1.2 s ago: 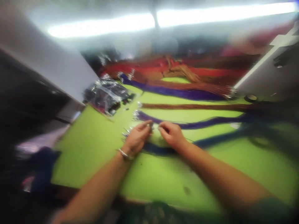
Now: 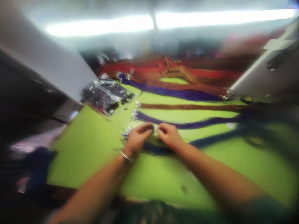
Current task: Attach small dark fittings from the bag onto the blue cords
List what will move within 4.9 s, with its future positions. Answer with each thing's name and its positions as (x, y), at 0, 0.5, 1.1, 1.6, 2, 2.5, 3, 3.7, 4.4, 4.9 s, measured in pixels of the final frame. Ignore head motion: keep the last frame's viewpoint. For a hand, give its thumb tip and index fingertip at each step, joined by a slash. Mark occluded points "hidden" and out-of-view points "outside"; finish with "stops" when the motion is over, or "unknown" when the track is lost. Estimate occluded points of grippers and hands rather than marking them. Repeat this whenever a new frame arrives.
small dark fitting: (153, 128) (154, 131) (150, 136) (151, 133) (152, 132) stops
left hand: (152, 131)/(152, 124) (155, 134)/(155, 128) (154, 144)/(157, 139) (152, 137)/(153, 130) (153, 134)/(152, 127) (153, 135)/(154, 128) (155, 137)/(154, 129) (153, 133)/(154, 128) (152, 134)/(154, 129) (154, 135)/(156, 129)
right hand: (158, 131)/(158, 134) (159, 132)/(160, 135) (140, 122)/(140, 123) (146, 111)/(147, 116) (160, 133)/(158, 138) (160, 136)/(163, 139) (162, 137)/(164, 140) (160, 134)/(159, 134) (161, 135)/(163, 140) (161, 136)/(163, 141)

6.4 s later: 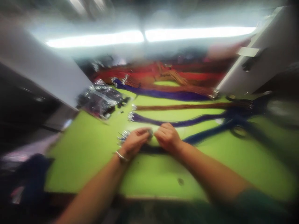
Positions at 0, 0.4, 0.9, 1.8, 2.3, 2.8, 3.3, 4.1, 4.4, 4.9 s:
small dark fitting: (150, 133) (152, 134) (142, 126) (142, 126) (144, 126) (146, 127) (150, 124) (148, 125) (162, 126) (177, 129)
left hand: (151, 134)/(152, 129) (151, 135)/(153, 130) (144, 128)/(143, 122) (142, 127)/(143, 123) (143, 128)/(144, 121) (146, 131)/(148, 125) (153, 128)/(154, 123) (149, 126)/(146, 114) (162, 130)/(162, 121) (179, 131)/(177, 123)
right hand: (157, 133)/(160, 138) (157, 134)/(160, 140) (158, 124)/(158, 124) (153, 102)/(153, 102) (157, 107)/(157, 108) (150, 107)/(150, 108) (151, 97)/(152, 99) (157, 113)/(156, 117) (172, 124)/(170, 127) (189, 124)/(187, 128)

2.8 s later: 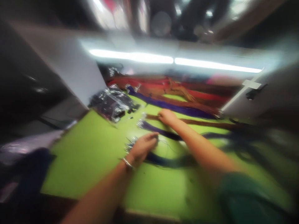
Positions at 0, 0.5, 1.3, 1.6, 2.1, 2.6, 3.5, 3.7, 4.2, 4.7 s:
small dark fitting: (157, 137) (160, 134) (162, 135) (176, 138) (189, 143) (212, 149) (214, 151) (213, 152) (213, 148) (211, 148)
left hand: (158, 140)/(158, 134) (163, 138)/(164, 134) (164, 136)/(160, 124) (176, 142)/(174, 133) (192, 145)/(188, 137) (215, 151)/(211, 143) (216, 151)/(213, 145) (215, 151)/(212, 145) (216, 150)/(213, 145) (213, 150)/(211, 143)
right hand: (160, 117)/(159, 118) (162, 109)/(162, 110) (172, 124)/(170, 129) (183, 137)/(180, 139) (200, 140)/(197, 143) (219, 148)/(216, 152) (220, 150)/(218, 154) (220, 150)/(218, 153) (219, 149)/(216, 150) (219, 149)/(216, 151)

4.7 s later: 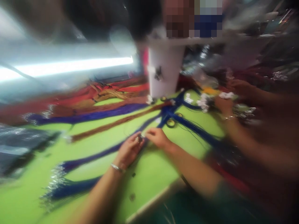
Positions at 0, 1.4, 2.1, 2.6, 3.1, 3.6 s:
small dark fitting: (141, 138) (142, 139) (142, 138) (141, 135) (147, 131) (144, 147)
left hand: (141, 139)/(141, 132) (142, 140)/(142, 134) (141, 140)/(141, 134) (139, 138)/(139, 131) (147, 133)/(147, 125) (140, 151)/(137, 137)
right hand: (146, 135)/(145, 137) (146, 136)/(147, 138) (146, 136)/(147, 139) (146, 132)/(146, 135) (154, 131)/(153, 134) (147, 150)/(147, 143)

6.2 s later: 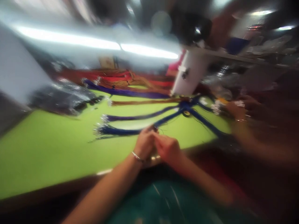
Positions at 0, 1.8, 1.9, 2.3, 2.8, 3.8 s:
small dark fitting: (155, 129) hidden (152, 127) (152, 128) (152, 129) (144, 125)
right hand: (157, 141)/(152, 134) (135, 127)/(128, 121) (154, 124)/(149, 122) (159, 127)/(154, 127) (159, 127)/(154, 126) unknown

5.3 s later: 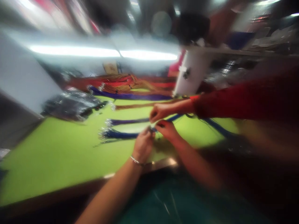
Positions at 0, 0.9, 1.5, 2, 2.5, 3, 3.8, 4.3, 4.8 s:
right hand: (155, 126)/(155, 128) (157, 126)/(155, 130) (155, 127)/(156, 128) (157, 134)/(155, 133) (156, 136)/(151, 132) (157, 135)/(153, 131) (156, 134)/(153, 131) (163, 129)/(161, 125) (170, 118)/(169, 119)

